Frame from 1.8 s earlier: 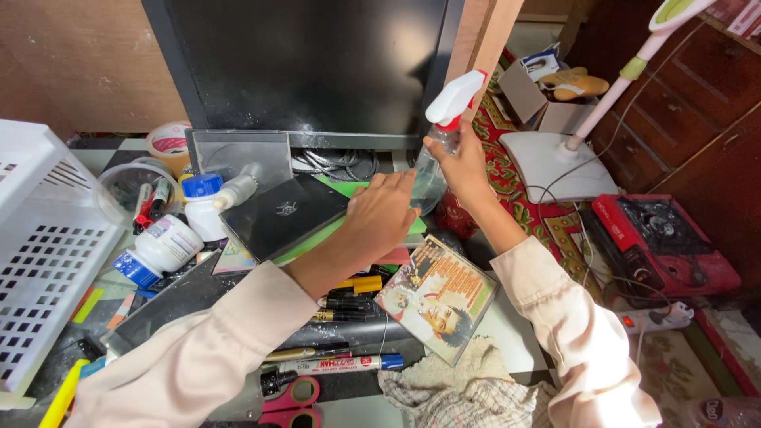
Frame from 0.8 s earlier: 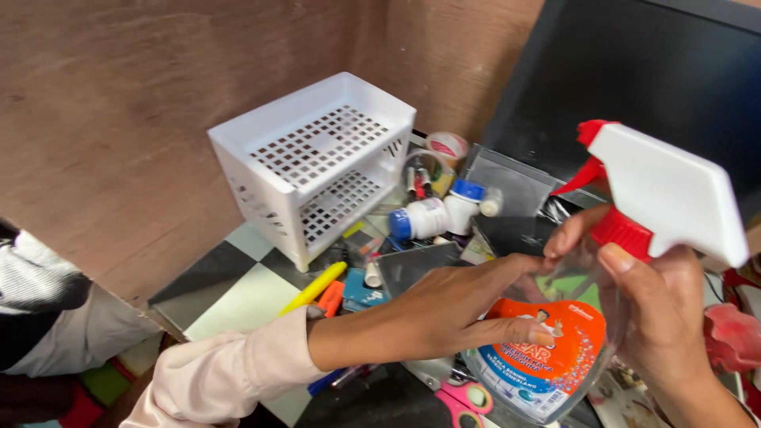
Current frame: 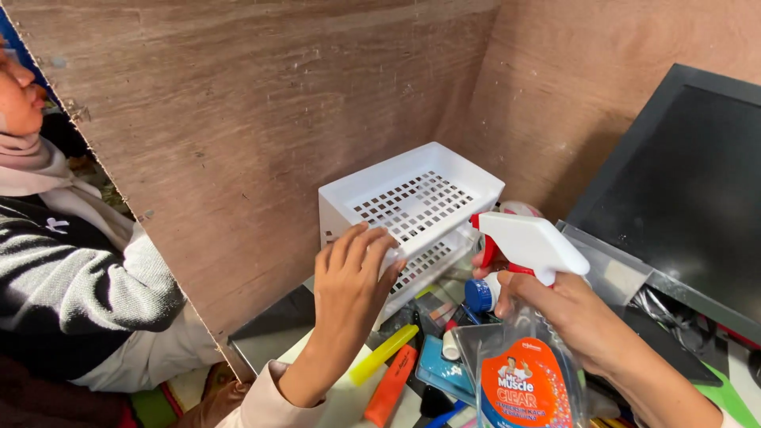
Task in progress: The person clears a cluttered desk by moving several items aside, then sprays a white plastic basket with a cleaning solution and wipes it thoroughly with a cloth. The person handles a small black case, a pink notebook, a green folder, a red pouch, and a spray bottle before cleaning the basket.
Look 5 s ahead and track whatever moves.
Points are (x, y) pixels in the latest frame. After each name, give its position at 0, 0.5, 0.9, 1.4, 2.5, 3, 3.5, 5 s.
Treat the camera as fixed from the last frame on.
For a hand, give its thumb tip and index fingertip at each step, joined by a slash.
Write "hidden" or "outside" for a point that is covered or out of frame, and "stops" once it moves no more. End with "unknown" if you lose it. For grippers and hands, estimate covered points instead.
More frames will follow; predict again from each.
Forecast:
clear spray bottle with white and red trigger: (527, 339) (513, 314) (535, 363) (551, 362) (498, 344) (546, 261) (542, 307) outside
left hand: (398, 262)/(387, 240) (396, 267)/(388, 246) (394, 267)/(387, 246) (396, 265)/(390, 244) (383, 268)/(348, 225) (393, 276)/(391, 243) (390, 279)/(387, 241) outside
right hand: (508, 278)/(484, 261) (497, 244)/(477, 226) (496, 294)/(486, 296) (511, 303)/(506, 304) (461, 275)/(446, 264) (531, 192)/(518, 206) (505, 237)/(493, 243) outside

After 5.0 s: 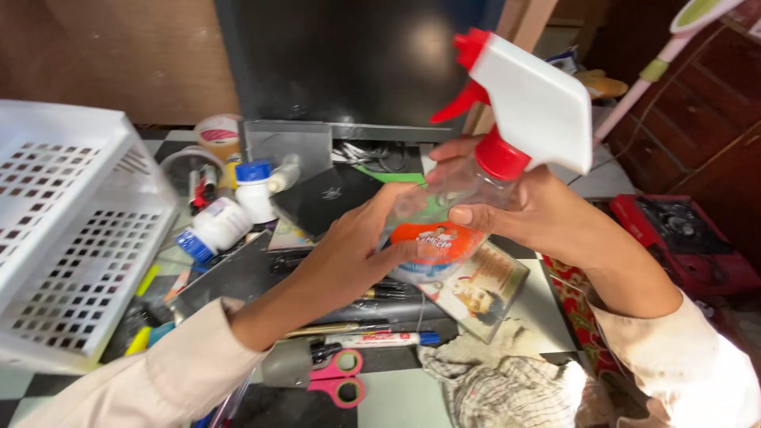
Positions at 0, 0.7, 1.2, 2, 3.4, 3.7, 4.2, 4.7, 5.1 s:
clear spray bottle with white and red trigger: (470, 190) (510, 126) (484, 123) (458, 176) stops
white checked cloth: (505, 390) (505, 390) (505, 390) (505, 390) (476, 373) (478, 358) (475, 345) (450, 340) (456, 338)
pale green cloth: (487, 345) (487, 345) (487, 345) (487, 345) (474, 416) (485, 414) (444, 383) outside (471, 409)
left hand: (431, 246)/(421, 189) (464, 168)/(458, 123) (465, 160)/(452, 127) (446, 190)/(444, 162) (436, 368)/(452, 325) (412, 331)/(395, 335) (418, 376)/(445, 353) (406, 404)/(413, 358) (430, 351)/(419, 334)
right hand: (453, 215)/(441, 156) (492, 122)/(507, 113) (462, 124)/(489, 105) (484, 156)/(506, 130) (548, 387)/(539, 377) (567, 361)/(569, 354) (454, 417)/(452, 381) (489, 409)/(485, 382) (509, 390)/(505, 371)

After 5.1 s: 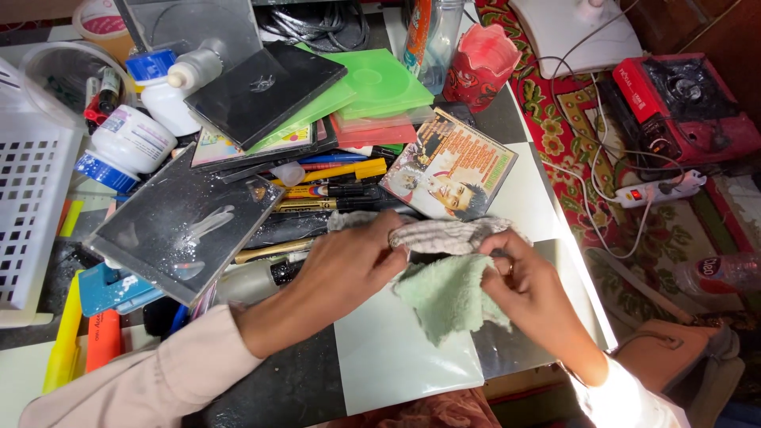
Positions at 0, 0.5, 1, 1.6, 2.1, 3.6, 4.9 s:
white two-tier plastic basket: (32, 196) (32, 196) (32, 196) (32, 196) (32, 196) outside outside
white checked cloth: (434, 234) (269, 226) (243, 255) (188, 246) outside outside outside
pale green cloth: (449, 297) (320, 309) (313, 324) (374, 256) (258, 355) hidden hidden
left hand: (402, 249)/(390, 233) (251, 201)/(270, 215) (265, 211)/(283, 226) (216, 211)/(241, 228) (73, 285)/(139, 263) outside outside
right hand: (486, 277)/(482, 259) (468, 280)/(459, 246) (386, 323)/(336, 306) (424, 293)/(404, 235) (254, 215)/(174, 164) outside outside

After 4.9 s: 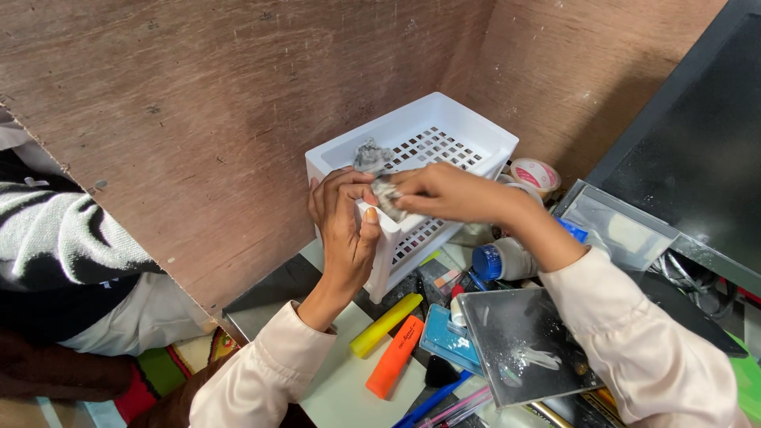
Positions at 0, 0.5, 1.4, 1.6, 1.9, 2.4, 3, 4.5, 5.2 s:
white checked cloth: (378, 176) (410, 135) (373, 153) (368, 173) (395, 196) (397, 108) (379, 173) (360, 157) (393, 193)
left hand: (377, 208)/(370, 199) (378, 208)/(372, 201) (376, 210)/(370, 201) (379, 212)/(371, 201) (383, 212)/(373, 202) (377, 209)/(371, 199) (374, 213)/(370, 199) (376, 215)/(370, 201) (342, 201)/(347, 185)
right hand: (400, 204)/(409, 211) (410, 166)/(415, 154) (388, 178)/(386, 176) (395, 206)/(383, 203) (411, 182)/(411, 194) (374, 139)/(393, 106) (408, 204)/(398, 195) (373, 184)/(364, 180) (371, 191)/(381, 196)

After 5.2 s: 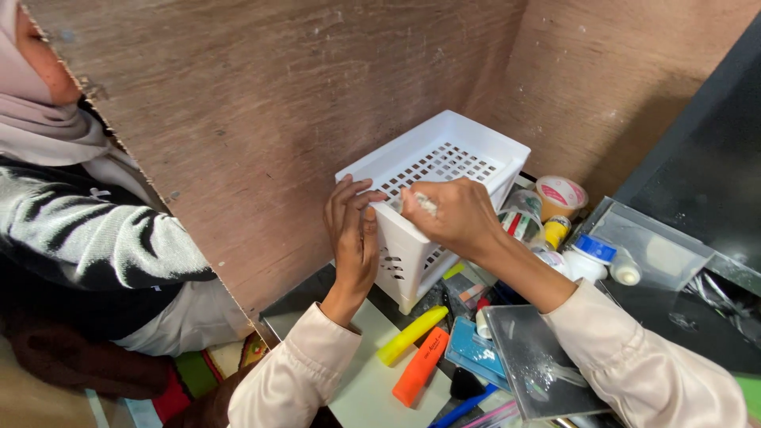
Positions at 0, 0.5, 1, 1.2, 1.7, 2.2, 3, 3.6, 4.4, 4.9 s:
white two-tier plastic basket: (430, 200) (435, 200) (435, 198) (435, 198) (430, 204) (426, 199) (447, 207) (442, 198) (440, 197) (436, 202)
white checked cloth: (421, 203) (377, 192) (383, 196) (376, 182) (446, 173) (407, 155) (461, 167) (447, 199) (446, 198) (450, 156)
left hand: (374, 210)/(378, 196) (350, 206)/(357, 192) (355, 204)/(358, 192) (349, 205)/(352, 187) (411, 229)/(349, 184) (405, 225)/(349, 189) (456, 261)/(442, 228) (449, 253)/(420, 219) stops
right hand: (400, 200)/(409, 206) (387, 226)/(375, 202) (385, 224)/(374, 208) (369, 209)/(365, 200) (450, 189)/(439, 176) (412, 193)/(410, 190) (497, 193)/(478, 172) (461, 229)/(451, 214) (473, 236)/(448, 202) (434, 165)/(451, 145)

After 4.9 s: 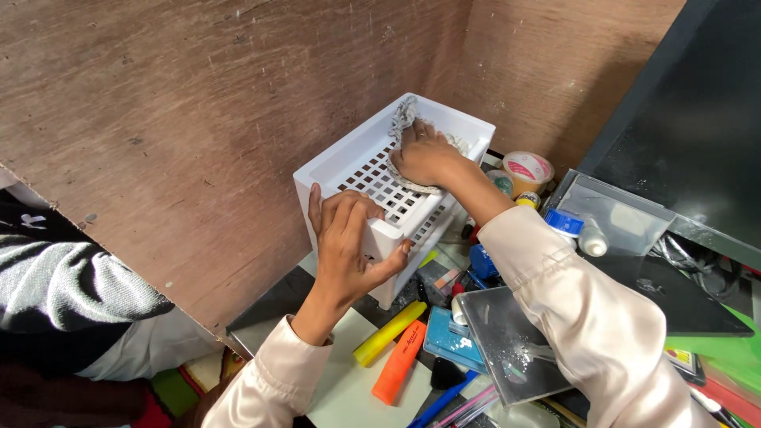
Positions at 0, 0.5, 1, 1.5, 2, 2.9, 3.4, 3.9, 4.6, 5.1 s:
white checked cloth: (410, 140) (337, 177) (405, 142) (336, 171) (364, 196) (470, 108) (462, 119) (471, 114) (423, 172) hidden
left hand: (407, 246)/(377, 217) (407, 248)/(378, 216) (401, 248)/(384, 220) (402, 249)/(385, 221) (408, 247)/(331, 186) (407, 244)/(376, 203) (407, 245)/(371, 208) stops
right hand: (394, 151)/(410, 129) (358, 206)/(354, 197) (404, 130)/(400, 120) (362, 180)/(350, 176) (350, 212)/(351, 203) (397, 105)/(411, 79) (465, 127)/(463, 110) (428, 115)/(416, 102) (437, 194)/(433, 180) (414, 265)/(410, 250)

